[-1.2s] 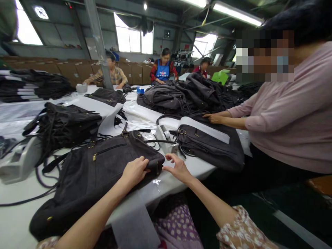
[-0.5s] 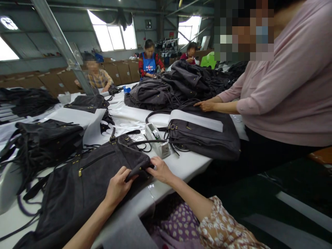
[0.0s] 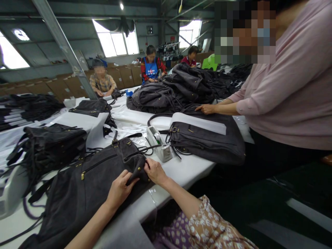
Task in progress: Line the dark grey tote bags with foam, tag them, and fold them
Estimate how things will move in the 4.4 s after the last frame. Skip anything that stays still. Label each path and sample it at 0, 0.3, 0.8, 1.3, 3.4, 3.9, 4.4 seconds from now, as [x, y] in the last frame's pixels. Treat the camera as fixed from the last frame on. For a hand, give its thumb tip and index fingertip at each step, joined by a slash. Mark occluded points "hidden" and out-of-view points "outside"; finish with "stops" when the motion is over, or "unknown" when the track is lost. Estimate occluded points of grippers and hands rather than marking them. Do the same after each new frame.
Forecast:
dark grey tote bag: [92, 188] [94, 185] [94, 186] [93, 186] [100, 179] [103, 175] [100, 186]
left hand: [137, 178]/[133, 182] [137, 178]/[134, 182] [145, 168]/[139, 167] [140, 179]/[138, 169] outside unknown
right hand: [146, 162]/[144, 163] [148, 168]/[148, 166] [151, 167]/[154, 169] [146, 170]/[138, 163] [137, 177]/[132, 179] [138, 186]/[134, 184] [141, 179]/[132, 179]

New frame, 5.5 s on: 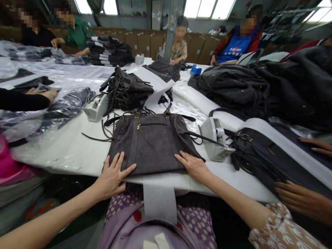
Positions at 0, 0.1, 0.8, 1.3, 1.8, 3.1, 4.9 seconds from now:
dark grey tote bag: [151, 145] [151, 144] [151, 141] [148, 138] [149, 141] [155, 134] [153, 134]
left hand: [123, 180]/[135, 164] [126, 183]/[134, 164] [206, 146]/[205, 144] [187, 149]/[187, 152] [191, 148]/[194, 136] [198, 173]/[201, 156] [190, 173]/[199, 158]
right hand: [187, 163]/[175, 155] [187, 163]/[175, 155] [186, 164]/[176, 156] [191, 168]/[183, 159] [197, 142]/[195, 148] [198, 121]/[199, 122] unknown

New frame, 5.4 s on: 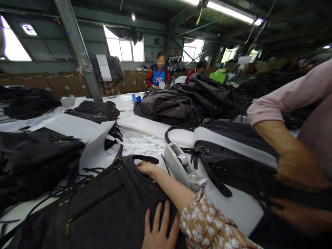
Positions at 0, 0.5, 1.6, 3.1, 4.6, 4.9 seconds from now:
dark grey tote bag: [96, 220] [100, 220] [100, 220] outside outside [81, 248]
left hand: [181, 244]/[178, 214] outside/[179, 217] outside/[181, 217] outside/[180, 218] outside outside
right hand: [131, 169]/[134, 173] [144, 163]/[147, 165] [166, 168]/[165, 169] [145, 152]/[144, 143] unknown

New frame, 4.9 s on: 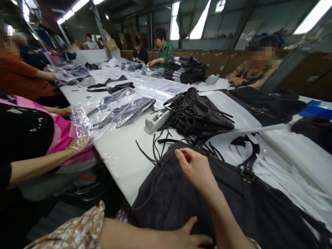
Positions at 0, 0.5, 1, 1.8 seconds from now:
dark grey tote bag: [205, 204] [194, 188] [192, 187] [198, 180]
left hand: outside [148, 173]/[153, 169] [151, 171]/[155, 164] [178, 158]/[178, 154]
right hand: [176, 152]/[176, 156] [159, 161]/[167, 174] [158, 163]/[161, 162] [168, 155]/[169, 160]

